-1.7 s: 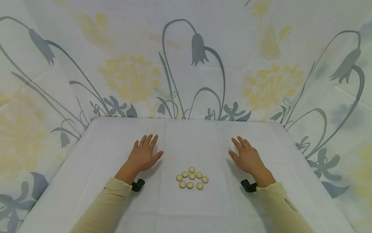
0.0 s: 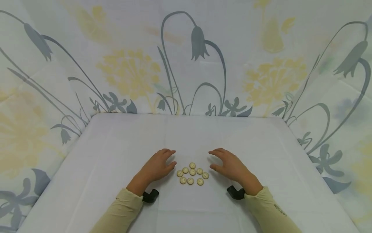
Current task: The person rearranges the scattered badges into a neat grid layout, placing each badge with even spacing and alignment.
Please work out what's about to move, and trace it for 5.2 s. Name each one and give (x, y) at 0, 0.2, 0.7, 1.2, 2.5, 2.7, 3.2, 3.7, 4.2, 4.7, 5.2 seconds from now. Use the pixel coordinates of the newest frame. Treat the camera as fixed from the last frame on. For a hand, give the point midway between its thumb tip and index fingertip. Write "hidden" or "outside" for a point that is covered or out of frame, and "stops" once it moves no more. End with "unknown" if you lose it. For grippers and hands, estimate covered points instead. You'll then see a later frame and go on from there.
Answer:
round cream badge: (205, 175) (205, 175) (205, 175) (205, 175) (206, 174) (206, 173) (210, 167) (216, 161) (222, 156) (227, 150) (233, 147)
left hand: (177, 157) (179, 160) (182, 170) (183, 173) stops
right hand: (211, 159) (209, 162) (209, 170) (207, 173) (207, 175) (208, 174) (211, 167) (217, 161) (223, 156) (228, 151) (233, 148)

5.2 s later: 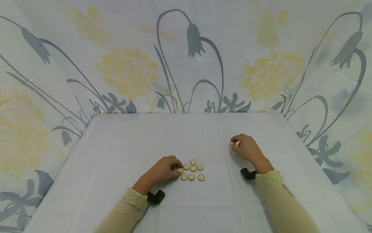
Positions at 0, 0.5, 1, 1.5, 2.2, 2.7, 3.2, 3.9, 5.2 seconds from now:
round cream badge: (232, 143) (237, 141) (240, 141) stops
right hand: (233, 143) (237, 140) (240, 140) (241, 142) (241, 141) (236, 142) (231, 145) (224, 149) (209, 161)

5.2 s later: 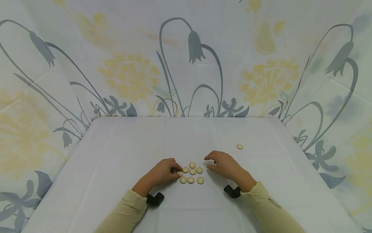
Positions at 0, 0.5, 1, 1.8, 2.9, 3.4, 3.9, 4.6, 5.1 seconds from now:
round cream badge: (199, 170) (199, 170) (199, 170) (199, 170) (204, 164) (209, 160) (213, 157) (219, 153) (222, 151)
right hand: (208, 163) (203, 167) (200, 169) (200, 171) (205, 164) (209, 159) (214, 157) (220, 153) (222, 151)

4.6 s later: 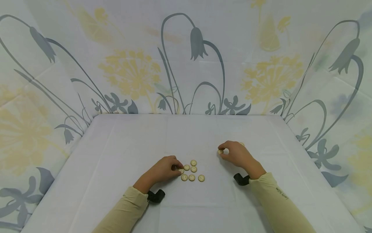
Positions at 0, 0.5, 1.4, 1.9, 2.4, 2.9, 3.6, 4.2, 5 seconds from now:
round cream badge: (220, 151) (223, 150) (229, 146) (232, 146) stops
right hand: (221, 152) (224, 150) (230, 146) (233, 145) (233, 144) (234, 144) (234, 144) (233, 143) (224, 150)

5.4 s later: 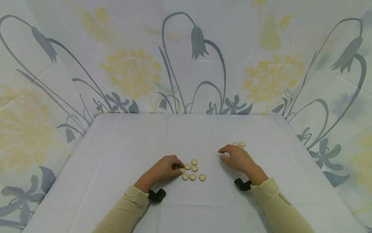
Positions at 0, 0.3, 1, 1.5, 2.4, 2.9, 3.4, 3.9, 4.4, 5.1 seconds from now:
round cream badge: (202, 177) (202, 177) (202, 177) (202, 177) (201, 177) (202, 177) (204, 174) (208, 167) (211, 163) (218, 158)
right hand: (221, 155) (218, 159) (210, 168) (204, 175) (203, 179) (203, 178) (205, 175) (209, 169) (212, 163) (219, 158)

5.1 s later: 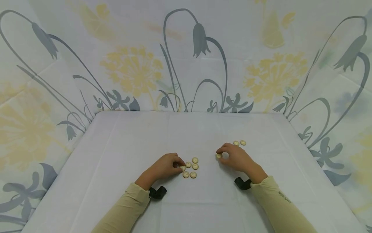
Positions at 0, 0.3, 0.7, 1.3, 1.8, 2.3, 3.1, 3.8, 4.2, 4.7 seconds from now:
round cream badge: (219, 156) (221, 153) (223, 150) (227, 146) (229, 144) stops
right hand: (219, 156) (222, 153) (224, 150) (228, 145) (229, 143) (229, 143) (229, 143) (229, 143) (228, 142) (224, 142)

